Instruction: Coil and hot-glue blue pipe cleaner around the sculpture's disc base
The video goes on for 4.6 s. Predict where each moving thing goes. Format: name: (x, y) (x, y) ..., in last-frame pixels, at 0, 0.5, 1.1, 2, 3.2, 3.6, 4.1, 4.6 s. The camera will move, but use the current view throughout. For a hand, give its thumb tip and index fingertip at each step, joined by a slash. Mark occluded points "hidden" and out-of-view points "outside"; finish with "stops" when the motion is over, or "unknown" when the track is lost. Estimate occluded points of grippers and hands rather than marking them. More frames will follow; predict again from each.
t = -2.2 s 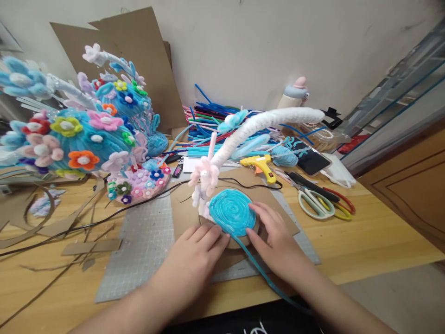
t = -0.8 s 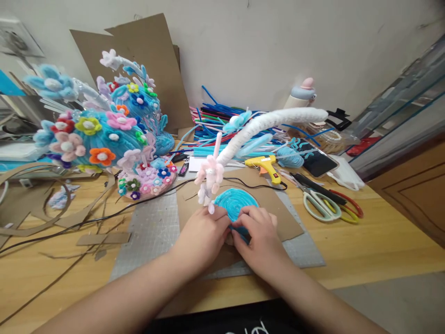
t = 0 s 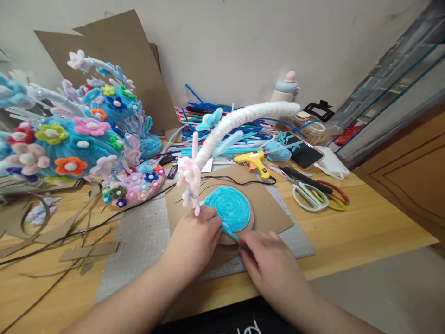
yellow hot glue gun: (254, 161) (254, 161) (254, 161) (254, 161) (252, 159) (261, 154) (300, 189) (267, 251)
blue pipe cleaner: (235, 238) (223, 241) (225, 241) (228, 261) (238, 275) stops
right hand: (244, 250)/(239, 252) (228, 268)/(220, 272) (232, 267)/(223, 269) (234, 252)/(229, 257) (254, 167)/(262, 168) (260, 166)/(267, 164) (280, 199)/(277, 191) (256, 260)/(266, 251)

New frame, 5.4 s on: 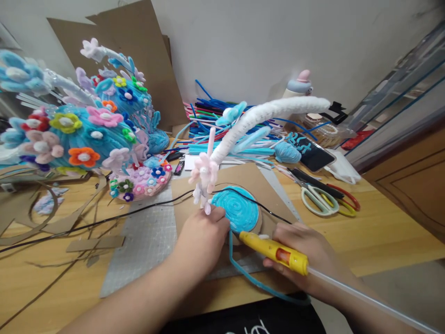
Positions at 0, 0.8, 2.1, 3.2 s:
yellow hot glue gun: (275, 252) (288, 250) (298, 229) (286, 206)
right hand: (262, 255)/(279, 256) (274, 259)/(295, 255) (288, 235)/(306, 232) (279, 211)/(295, 213)

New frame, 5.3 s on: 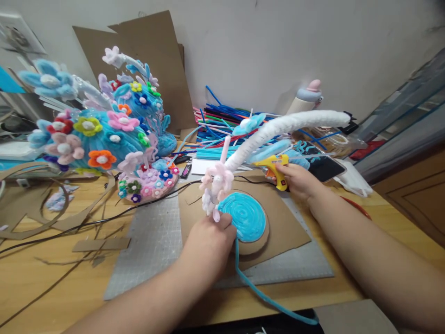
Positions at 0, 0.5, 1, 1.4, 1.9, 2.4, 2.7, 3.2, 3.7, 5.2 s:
yellow hot glue gun: hidden (285, 181) (273, 197) stops
blue pipe cleaner: (250, 286) (250, 286) (250, 286) (250, 286) (247, 252) (246, 247) (249, 246) (258, 243) (260, 242) (279, 256)
left hand: (231, 234)/(228, 241) (232, 233)/(228, 242) (232, 233)/(229, 241) (232, 235)/(228, 242) (233, 235)/(230, 240) (232, 234)/(230, 240) (233, 235)/(231, 240) (234, 236)/(232, 242) (233, 245)/(236, 247) (214, 266)/(217, 239)

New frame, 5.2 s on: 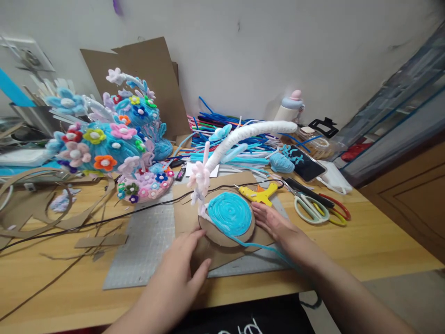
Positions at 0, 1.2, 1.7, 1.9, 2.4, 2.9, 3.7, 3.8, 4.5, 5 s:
blue pipe cleaner: (261, 247) (223, 245) (227, 240) (226, 239) (232, 243) (231, 249) (235, 239) (236, 238) (239, 232) (238, 234)
left hand: (202, 256)/(206, 232) (192, 248)/(208, 235) (194, 250)/(212, 239) (195, 253)/(214, 243) (196, 254)/(216, 244) (198, 254)/(218, 242) (196, 256)/(218, 243) (195, 256)/(218, 243) (197, 255)/(218, 242) (184, 254)/(202, 247)
right hand: (267, 211)/(251, 204) (248, 255)/(228, 250) (250, 243)/(232, 241) (249, 240)/(231, 239) (249, 248)/(238, 247) (248, 259)/(238, 261) (250, 236)/(245, 242) (250, 235)/(247, 241) (245, 227)/(242, 212) (243, 232)/(237, 213)

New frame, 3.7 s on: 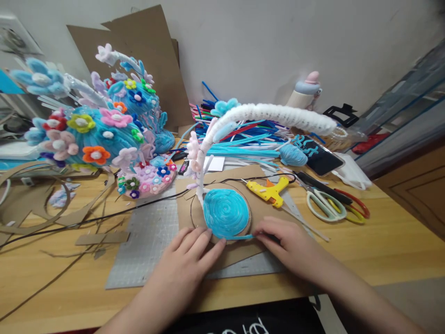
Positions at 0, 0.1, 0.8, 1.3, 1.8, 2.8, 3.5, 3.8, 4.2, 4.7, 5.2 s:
white arched sculpture with disc base: (209, 181) (208, 181) (209, 181) (209, 180) (215, 180) (221, 180) stops
blue pipe cleaner: (243, 238) (244, 236) (247, 229) (246, 232) (248, 245) (236, 240) (239, 235) (240, 234) (248, 227) (250, 218) (254, 215)
left hand: (202, 256)/(225, 242) (201, 256)/(225, 242) (203, 254)/(225, 241) (189, 254)/(208, 247) (185, 226)/(194, 202) (217, 225)/(219, 229) (219, 233)/(235, 240) (218, 234)/(238, 237) (218, 236)/(237, 238) (218, 236)/(238, 239) (187, 213)/(191, 193)
right hand: (260, 235)/(255, 241) (260, 234)/(257, 240) (254, 225)/(249, 208) (252, 230)/(244, 210) (253, 248)/(248, 220) (264, 248)/(244, 245) (260, 234)/(243, 233) (259, 233)/(243, 233) (253, 223)/(255, 226) (252, 213)/(248, 201) (250, 214)/(245, 201)

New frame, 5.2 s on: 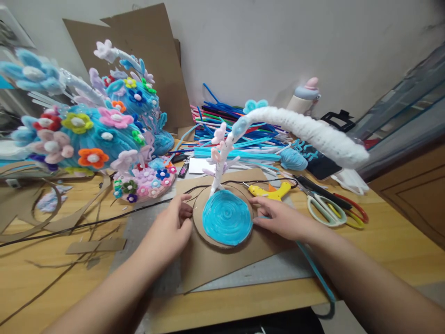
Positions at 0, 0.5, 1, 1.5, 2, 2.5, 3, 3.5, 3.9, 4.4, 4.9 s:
white arched sculpture with disc base: (223, 182) (247, 192) stops
blue pipe cleaner: (256, 220) (262, 258) (263, 258) (262, 258) (261, 258) (262, 258) (251, 257) (258, 251) (264, 245) (248, 252) (250, 244)
left hand: (188, 218)/(191, 197) (214, 222)/(217, 200) (219, 250)/(218, 201) (216, 249)/(217, 199) (219, 277)/(212, 205) (226, 277)/(222, 209) (231, 255)/(237, 253) (239, 253)/(233, 254) (237, 268)/(232, 250) (228, 257)/(219, 244) (224, 249)/(213, 197)
right hand: (253, 220)/(246, 205) (253, 253)/(264, 250) (252, 253)/(264, 249) (252, 253)/(264, 248) (253, 253)/(262, 247) (253, 253)/(262, 248) (260, 256)/(261, 260) (259, 248)/(261, 251) (258, 243)/(255, 221) (244, 248)/(251, 233) (251, 244)/(251, 218)

